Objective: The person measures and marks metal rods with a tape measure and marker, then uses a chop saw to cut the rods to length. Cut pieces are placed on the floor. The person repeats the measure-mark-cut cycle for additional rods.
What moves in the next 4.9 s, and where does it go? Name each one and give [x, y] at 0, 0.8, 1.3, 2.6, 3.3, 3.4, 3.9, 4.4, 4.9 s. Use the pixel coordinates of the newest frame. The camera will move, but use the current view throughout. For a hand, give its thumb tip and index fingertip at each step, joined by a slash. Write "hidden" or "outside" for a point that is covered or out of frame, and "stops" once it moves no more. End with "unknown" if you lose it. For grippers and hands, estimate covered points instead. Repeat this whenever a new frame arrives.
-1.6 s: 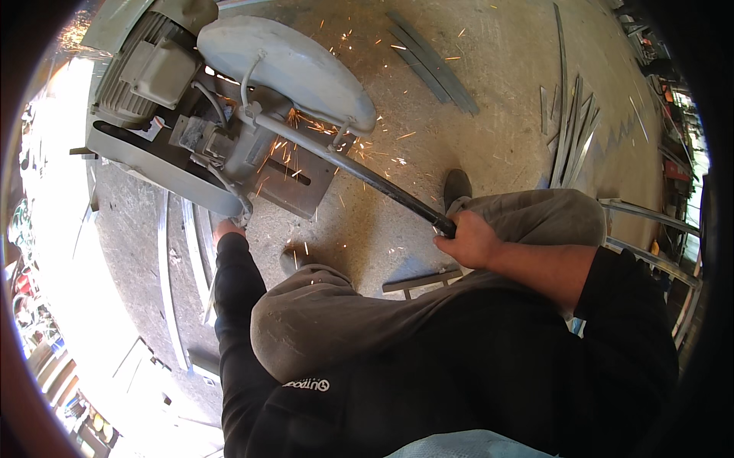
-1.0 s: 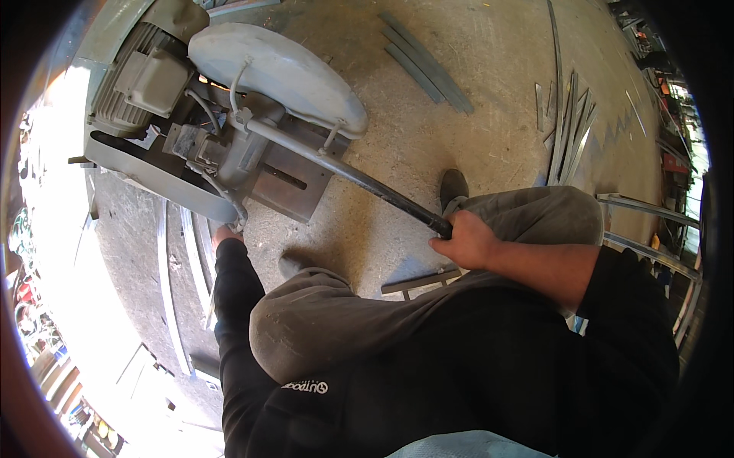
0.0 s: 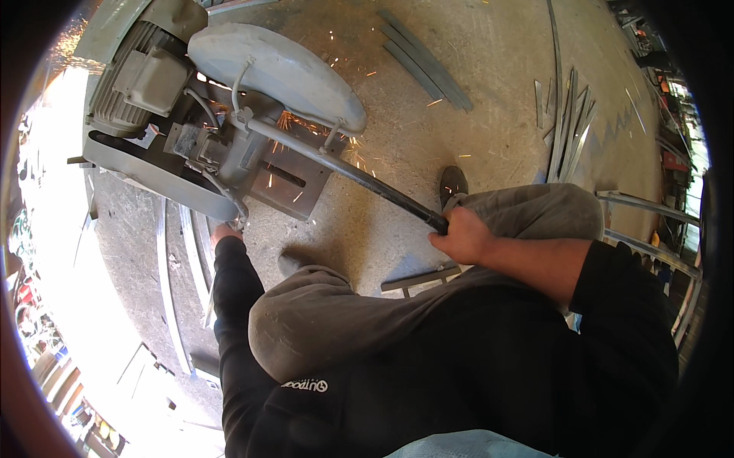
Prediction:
right hand: [432, 237]/[444, 235] [432, 236]/[444, 234] [432, 234]/[443, 231] [429, 232]/[436, 231] [422, 231]/[432, 231] stops

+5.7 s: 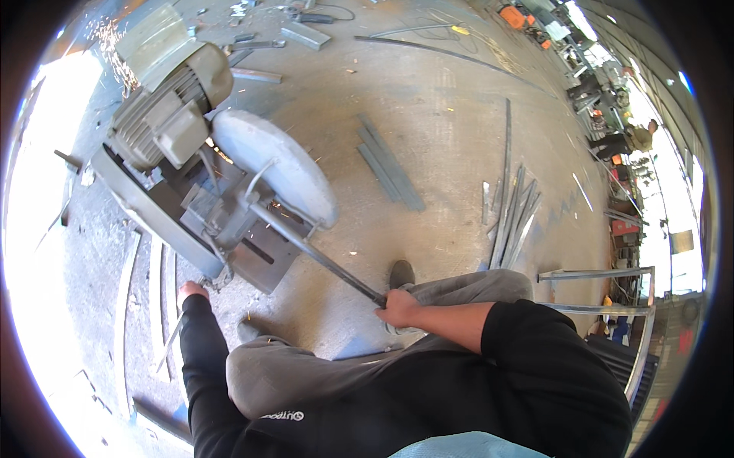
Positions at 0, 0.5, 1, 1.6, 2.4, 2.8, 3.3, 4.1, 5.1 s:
chop saw with lever handle: [249, 200] [255, 198] [262, 196] [265, 195] [264, 197] [264, 196] [266, 192] [227, 183] [220, 173]
grey steel rod: [181, 321] [184, 315] [185, 316] [185, 315] [185, 313] [184, 311] [185, 318] [230, 285] [193, 342]
left hand: [198, 288]/[195, 289] [200, 287]/[196, 288] [201, 287]/[197, 289] [202, 286]/[197, 288] [200, 285]/[197, 287] [200, 286]/[197, 287] [202, 287]/[198, 286] [229, 350]/[218, 345] [200, 375]/[198, 381]
right hand: [375, 312]/[386, 309] [377, 311]/[390, 310] [378, 311]/[393, 308] [377, 311]/[394, 306] [377, 310]/[394, 306] [376, 309]/[393, 306] [377, 309]/[395, 305] [427, 315]/[453, 277] [348, 174]/[414, 134]

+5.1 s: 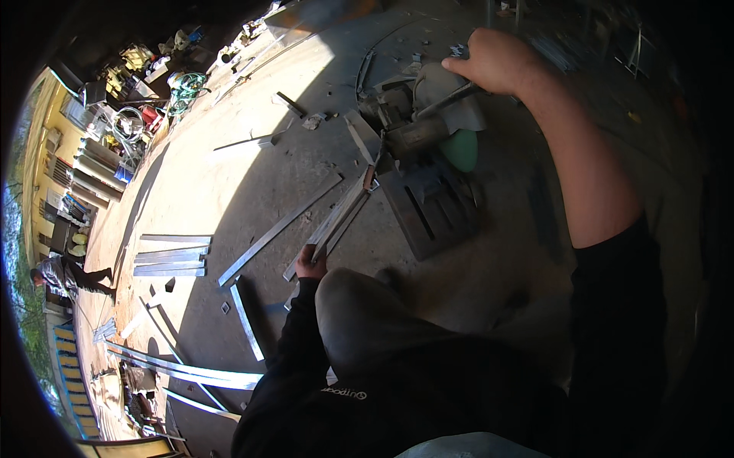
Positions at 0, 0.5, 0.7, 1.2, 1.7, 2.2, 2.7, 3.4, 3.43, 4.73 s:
grey steel rod: [338, 223] [277, 178] [219, 209] [323, 223] [355, 216] [357, 227] [513, 223] [600, 348] [596, 352] [636, 357]
left hand: [323, 247]/[317, 252] [294, 224]/[294, 229] [257, 200]/[271, 213] [243, 196]/[263, 213] [253, 195]/[278, 205] [266, 195]/[288, 208] [410, 149]/[447, 168] [466, 329]/[484, 309] [461, 329]/[477, 310] [454, 323]/[463, 302]
right hand: [451, 65]/[484, 72] [509, 202]/[516, 194] [504, 254]/[509, 246] [514, 269]/[517, 261] [540, 256]/[539, 262] [550, 248]/[547, 253] [549, 260]/[574, 234] [561, 380]/[555, 389] [553, 386]/[547, 396] [523, 374]/[522, 380]

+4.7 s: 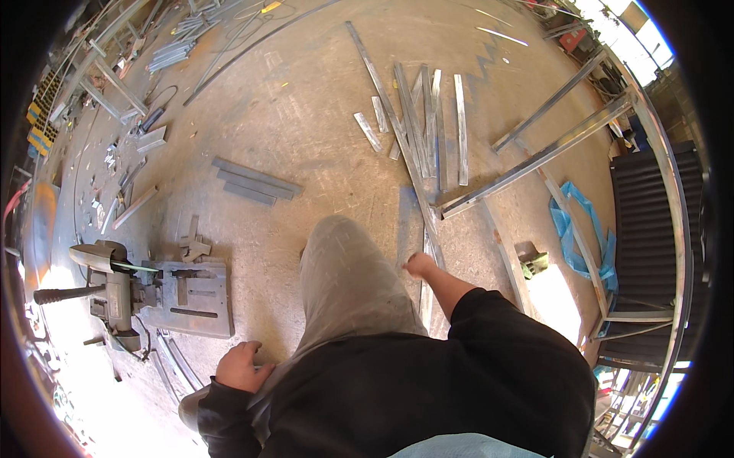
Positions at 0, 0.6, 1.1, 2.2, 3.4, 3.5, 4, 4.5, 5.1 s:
left hand: [272, 366]/[258, 347] [260, 370]/[247, 351] [261, 373]/[248, 354] [240, 378]/[220, 358] [342, 441]/[358, 443] [343, 433]/[359, 430] [368, 436]/[383, 433] [378, 405]/[384, 401] [360, 402]/[364, 402]
right hand: [402, 264]/[410, 263] [374, 233]/[381, 235] [354, 241]/[362, 238] [298, 278]/[305, 253] [264, 280]/[261, 269] [263, 274]/[260, 263] [260, 256]/[258, 245] [259, 256]/[255, 245] [248, 264]/[248, 252]

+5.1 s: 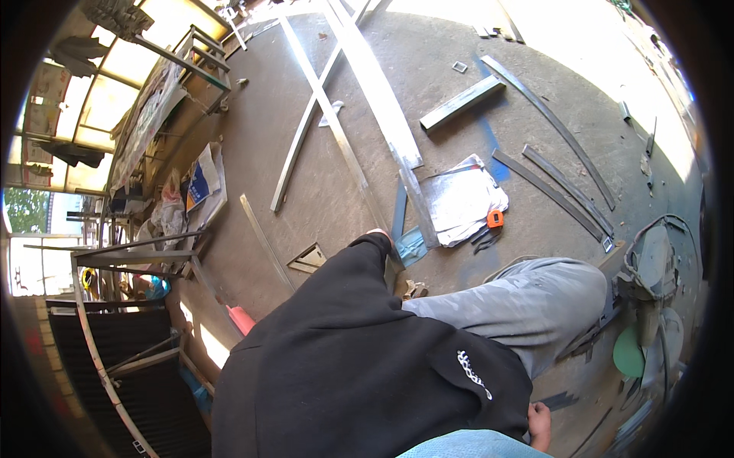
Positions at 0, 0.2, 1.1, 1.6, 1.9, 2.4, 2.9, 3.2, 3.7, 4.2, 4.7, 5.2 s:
long shiny steel tube: [338, 132] [350, 153] stops
thin brownish steel rod: [271, 246] [271, 246] [271, 246] [271, 246] [271, 246] [297, 300] [294, 291] [296, 290] [296, 292] [281, 262] stops
dark blue-grey steel rod: [399, 212] [399, 212] [399, 212] [399, 212] [399, 212] [399, 212] [399, 212] [399, 212] [399, 212] [399, 212] [417, 209] [405, 206]
left hand: [390, 249]/[384, 245] [394, 238]/[385, 233] [577, 323]/[591, 303] [333, 207]/[325, 199] [260, 280]/[249, 284] [325, 329]/[316, 331] [320, 325]/[314, 331] [322, 324]/[311, 327] [322, 323]/[316, 328] [389, 250]/[377, 248] [386, 279]/[372, 268] [365, 277]/[350, 267]
right hand: [527, 404]/[528, 412] [529, 403]/[530, 409] [508, 403]/[512, 399] [527, 358]/[532, 360] [536, 345]/[544, 350] [568, 321]/[568, 316] [552, 336]/[553, 324] [553, 331]/[554, 320] [542, 329]/[542, 319] [527, 342]/[533, 344] [518, 360]/[523, 361] [522, 354]/[526, 354]

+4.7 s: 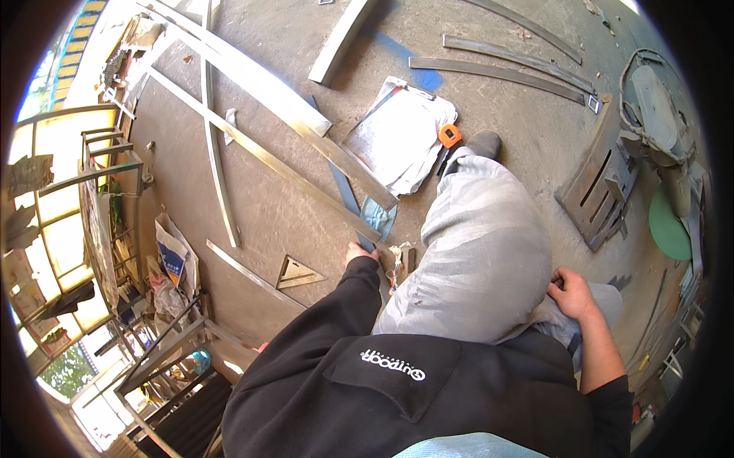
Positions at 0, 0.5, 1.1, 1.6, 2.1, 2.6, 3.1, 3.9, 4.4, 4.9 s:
dark blue-grey steel rod: [343, 183] [330, 188] [326, 242] [251, 270] [45, 225] hidden [599, 265] [519, 194] [514, 163] [509, 120]
left hand: [375, 250]/[356, 246] [353, 259]/[334, 256] [342, 318]/[333, 319] [293, 331]/[293, 333] [122, 185]/[150, 181] outside/[473, 91] outside [435, 98]/[446, 110] [459, 107]/[458, 123] [450, 103]/[444, 109]
right hand: [547, 286]/[554, 284] [549, 276]/[554, 274] [546, 265]/[552, 265] [547, 263]/[550, 264] [556, 275]/[558, 275] [582, 252]/[621, 215] [549, 230]/[560, 227] [529, 258]/[536, 251] [536, 256]/[546, 253] [555, 209]/[560, 196]

